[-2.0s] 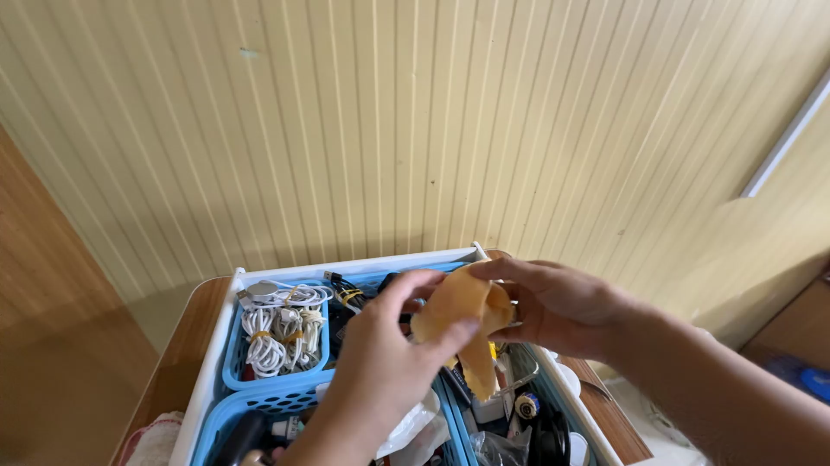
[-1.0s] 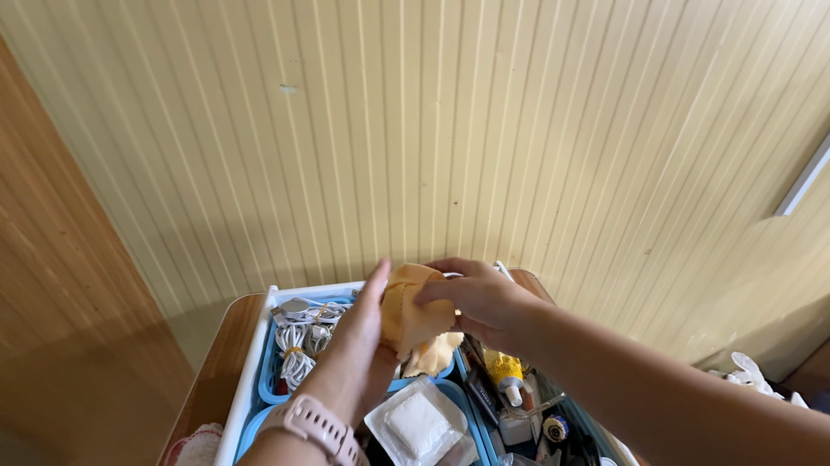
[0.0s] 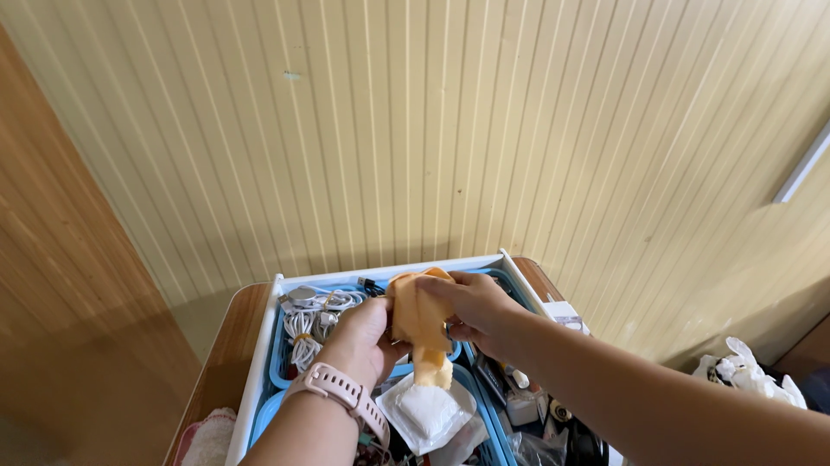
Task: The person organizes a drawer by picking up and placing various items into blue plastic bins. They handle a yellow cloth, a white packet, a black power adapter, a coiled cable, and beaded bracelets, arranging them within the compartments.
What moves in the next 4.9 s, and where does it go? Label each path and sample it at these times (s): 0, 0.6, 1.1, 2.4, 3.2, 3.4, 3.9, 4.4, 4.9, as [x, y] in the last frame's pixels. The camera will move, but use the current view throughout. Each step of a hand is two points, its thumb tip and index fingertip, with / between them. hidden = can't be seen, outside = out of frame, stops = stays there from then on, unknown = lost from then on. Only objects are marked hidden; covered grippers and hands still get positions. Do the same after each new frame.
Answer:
yellow cloth: [421, 317] [411, 339] [416, 325] [449, 269] [382, 295] [419, 301] [422, 302] [428, 300] [445, 291]
left hand: [398, 299]/[412, 295] [378, 304]/[391, 309] [388, 313]/[386, 304] [364, 293]/[361, 279] [382, 263]/[383, 277] [400, 258]/[403, 267] [399, 259]/[399, 257] [405, 260]/[412, 250] [391, 245]/[393, 231]
right hand: [425, 281]/[420, 288] [413, 288]/[410, 298] [414, 292]/[408, 286] [469, 226]/[454, 240] [456, 277]/[458, 268] [425, 270]/[421, 258] [438, 265]/[442, 261] [433, 249]/[422, 253] [432, 241]/[422, 249]

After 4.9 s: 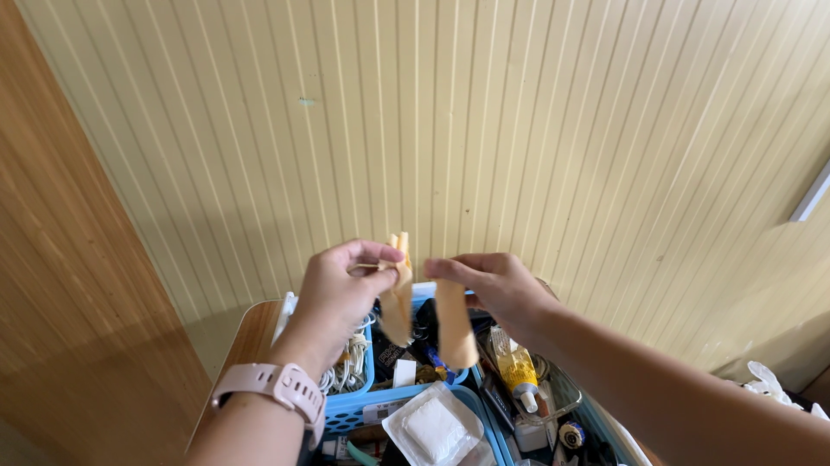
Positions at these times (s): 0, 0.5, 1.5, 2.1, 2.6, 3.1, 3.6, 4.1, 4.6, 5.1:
yellow cloth: [451, 317] [417, 293] [413, 274] [390, 294] [400, 298] [391, 287] [420, 291] [398, 309] [445, 324] [419, 291]
left hand: [399, 272]/[401, 258] [354, 266]/[361, 249] [339, 231]/[389, 234] [385, 242]/[391, 244] [384, 239]/[395, 241] [359, 244]/[370, 249] [383, 273]/[377, 271] [392, 274]/[383, 271] [404, 259]/[405, 266] [398, 258]/[390, 271]
right hand: [439, 267]/[429, 274] [472, 262]/[461, 268] [445, 245]/[421, 213] [439, 274]/[441, 279] [444, 263]/[400, 267] [443, 244]/[427, 252] [455, 236]/[440, 246] [445, 294]/[444, 295] [412, 282]/[418, 293] [432, 252]/[419, 258]

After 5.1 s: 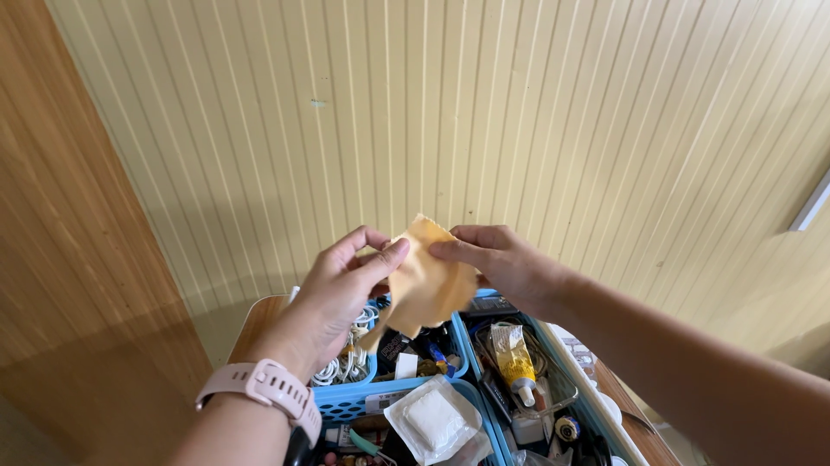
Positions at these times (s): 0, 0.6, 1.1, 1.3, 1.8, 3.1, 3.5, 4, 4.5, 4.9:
yellow cloth: [425, 282] [451, 295] [468, 302] [458, 301] [451, 301] [462, 291] [458, 294] [456, 298] [451, 304] [436, 311]
left hand: [406, 249]/[398, 263] [432, 291]/[430, 301] [438, 304]/[444, 309] [414, 301]/[416, 305] [385, 308]/[418, 319] [395, 308]/[412, 313] [423, 308]/[429, 313] [399, 312]/[400, 312] [413, 299]/[442, 321] [363, 302]/[371, 316]
right hand: [438, 245]/[425, 252] [460, 233]/[444, 237] [464, 233]/[450, 239] [468, 226]/[450, 241] [451, 228]/[440, 240] [480, 222]/[466, 237] [476, 223]/[462, 234] [470, 240]/[452, 244] [456, 249]/[438, 254] [454, 250]/[437, 257]

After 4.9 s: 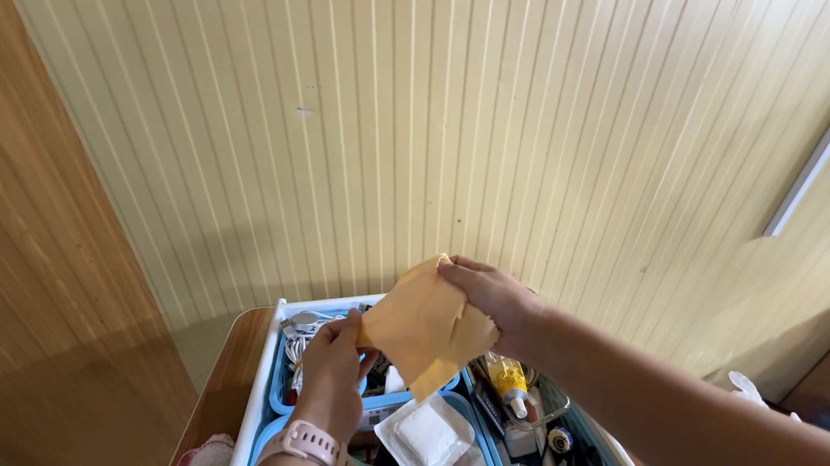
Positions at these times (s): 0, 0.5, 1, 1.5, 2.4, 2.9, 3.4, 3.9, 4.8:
yellow cloth: [425, 324] [395, 348] [409, 374] [410, 348] [498, 367] [534, 465] outside [521, 465] [529, 442]
white square packet: [425, 434] [425, 434] [425, 434] [425, 434] [425, 434] [425, 434] [425, 434] [440, 414] [408, 366]
yellow tube with coiled cable: [507, 377] [507, 377] [507, 377] [507, 377] [507, 377] [507, 377] [507, 377] [507, 377] [503, 358]
left hand: [351, 315]/[360, 329] [353, 327]/[397, 307] [333, 309]/[413, 310] [382, 298]/[424, 302] [462, 358]/[464, 341] [417, 364]/[422, 354] [382, 396]/[372, 389] [433, 429]/[412, 416] [401, 375]/[390, 375]
right hand: [442, 261]/[425, 268] [434, 263]/[415, 286] [395, 311]/[385, 335] [422, 321]/[413, 329] [512, 350]/[497, 332] [518, 436]/[506, 422] outside [492, 457]/outside [493, 377]/[515, 363]

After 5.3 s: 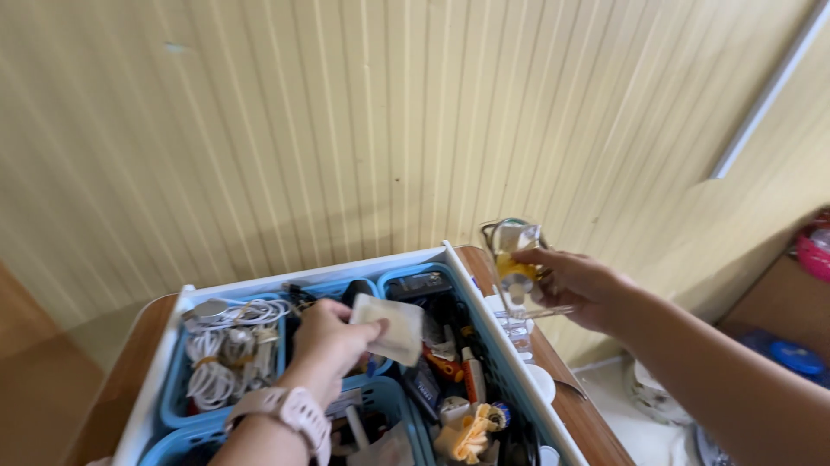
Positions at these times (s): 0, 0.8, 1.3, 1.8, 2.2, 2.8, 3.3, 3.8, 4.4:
white square packet: [388, 329] [450, 320] [393, 336] [393, 336] [393, 336] [393, 336] hidden hidden hidden
yellow tube with coiled cable: [516, 263] [484, 280] [415, 342] [425, 352] stops
flat black battery pack: [419, 285] [419, 285] [419, 285] [419, 285] [405, 289] [422, 237] [362, 322] [366, 298] [344, 302]
black power adapter with cord: [359, 293] [359, 293] [359, 293] [359, 293] [359, 293] [359, 293] [355, 303] [350, 313] hidden
left hand: [385, 327]/[360, 324] [438, 340]/[431, 339] [252, 367]/[250, 360] [238, 398]/[235, 393] [271, 383]/[272, 374] [295, 343]/[298, 342] [303, 356]/[303, 328] [325, 352]/[309, 337] [327, 293]/[325, 287]
right hand: [521, 253]/[519, 268] [484, 285]/[494, 290] [419, 346]/[451, 318] [426, 282]/[429, 273] [416, 279]/[426, 280] [426, 224]/[425, 223] [371, 303]/[375, 301] [384, 283]/[388, 274] [352, 304]/[348, 295]

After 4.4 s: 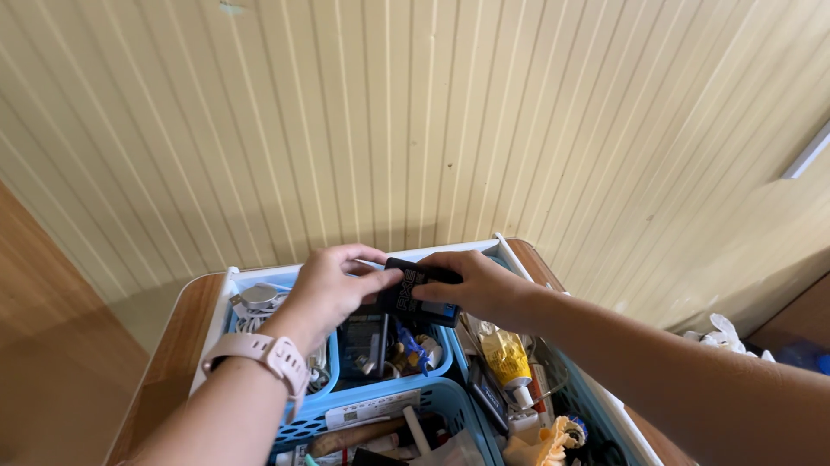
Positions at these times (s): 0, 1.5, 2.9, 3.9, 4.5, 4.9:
flat black battery pack: [420, 290] [410, 244] [366, 284] [380, 284] [379, 278] [372, 283]
black power adapter with cord: hidden [422, 290] hidden [420, 309] stops
left hand: [393, 277]/[387, 270] [439, 296]/[405, 275] [429, 325]/[393, 300] stops
right hand: [420, 291]/[411, 281] [406, 223]/[414, 228] [382, 284]/[363, 260] [409, 284]/[410, 260] [402, 266]/[399, 252] [400, 277]/[405, 272]

